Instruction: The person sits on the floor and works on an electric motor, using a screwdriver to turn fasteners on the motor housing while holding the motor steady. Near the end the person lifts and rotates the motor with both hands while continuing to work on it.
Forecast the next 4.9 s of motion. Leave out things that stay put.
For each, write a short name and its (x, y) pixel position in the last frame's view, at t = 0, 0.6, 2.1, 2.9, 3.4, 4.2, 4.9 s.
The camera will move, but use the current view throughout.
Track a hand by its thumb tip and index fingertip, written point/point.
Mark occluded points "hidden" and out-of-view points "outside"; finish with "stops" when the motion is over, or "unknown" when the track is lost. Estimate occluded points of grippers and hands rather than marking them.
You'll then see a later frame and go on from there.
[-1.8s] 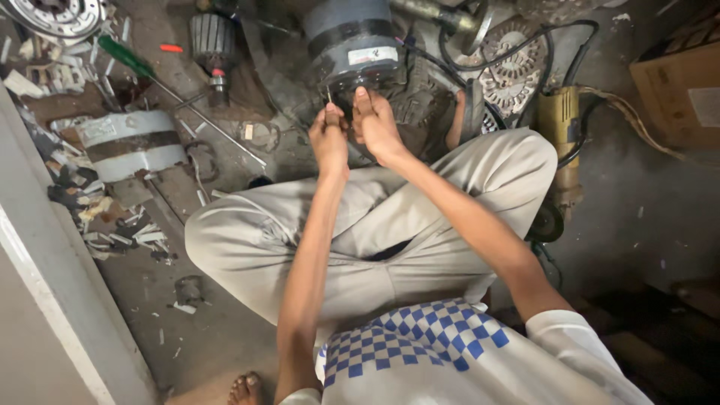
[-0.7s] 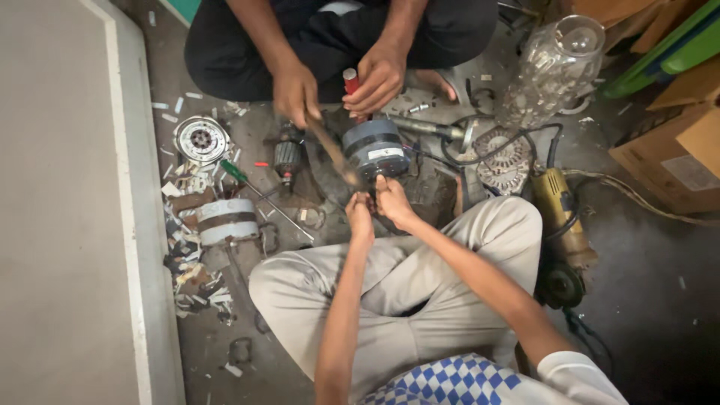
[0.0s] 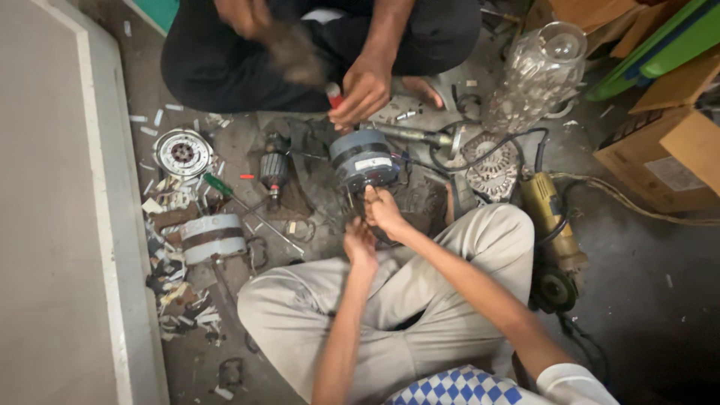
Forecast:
left hand: (346, 213)/(360, 210) (361, 198)/(359, 196) (355, 201)/(366, 207) (362, 198)/(373, 199) (363, 196)/(373, 197) (364, 194)/(376, 193) (357, 194)/(370, 199)
right hand: (367, 182)/(369, 199) (372, 188)/(373, 206) (363, 194)/(370, 203) (364, 199)/(377, 200) (364, 196)/(378, 199) (366, 197)/(380, 197) (366, 190)/(371, 199)

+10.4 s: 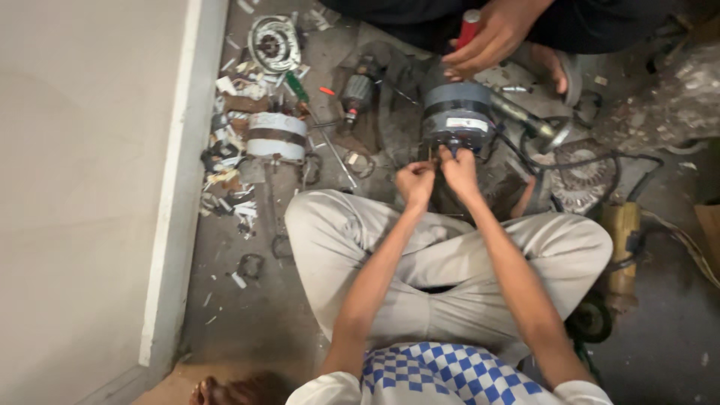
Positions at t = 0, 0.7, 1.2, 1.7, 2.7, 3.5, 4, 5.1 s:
long thin metal bolt: (430, 155) (425, 157) (426, 156) (426, 155) (427, 157) (415, 180) (444, 135) (462, 140)
left hand: (430, 160)/(433, 158) (427, 158)/(431, 161) (431, 154)/(440, 158) (431, 156)/(439, 159) (432, 156)/(441, 158) (421, 200)/(428, 201) (443, 151)/(449, 153) (443, 170)/(442, 162)

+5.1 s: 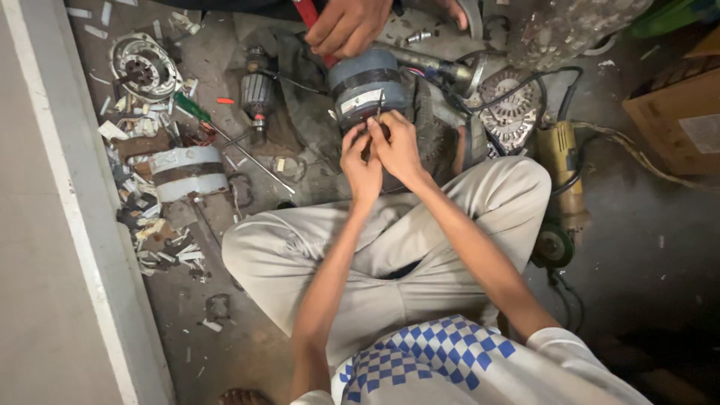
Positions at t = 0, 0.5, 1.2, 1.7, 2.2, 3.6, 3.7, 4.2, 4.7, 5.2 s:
gray electric motor with white label: (367, 87) (363, 92) (361, 90) (364, 97) (340, 104) (395, 83) (384, 85) (357, 86) (364, 84) (363, 83)
long thin metal bolt: (379, 106) (398, 98) (424, 86) (421, 96) (406, 85) (450, 85) (439, 82) (404, 86) (411, 87) (418, 102)
left hand: (374, 141)/(370, 133) (384, 132)/(390, 144) (331, 118)/(381, 122) (386, 108)/(377, 113) (327, 120)/(361, 138) (412, 125)/(399, 121) (407, 124)/(394, 125) (365, 108)/(373, 122) (376, 103)/(383, 119) (381, 93)/(377, 119)
right hand: (372, 119)/(378, 126) (390, 112)/(388, 123) (411, 102)/(401, 86) (418, 104)/(407, 120) (398, 104)/(390, 121) (443, 94)/(433, 111) (432, 94)/(422, 112) (398, 103)/(395, 85) (404, 105)/(402, 121) (413, 118)/(403, 123)

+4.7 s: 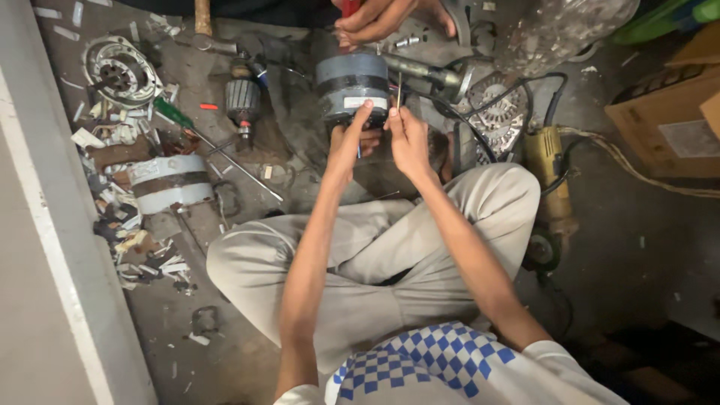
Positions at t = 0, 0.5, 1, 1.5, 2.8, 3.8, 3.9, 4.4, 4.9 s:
long thin metal bolt: (399, 92) (407, 108) (399, 99) (399, 96) (409, 101) (405, 96) stops
right hand: (393, 110)/(391, 126) (403, 124)/(393, 128) (401, 117)/(393, 111) (398, 118)/(391, 111) (405, 116)/(397, 116) (399, 114)/(391, 116) stops

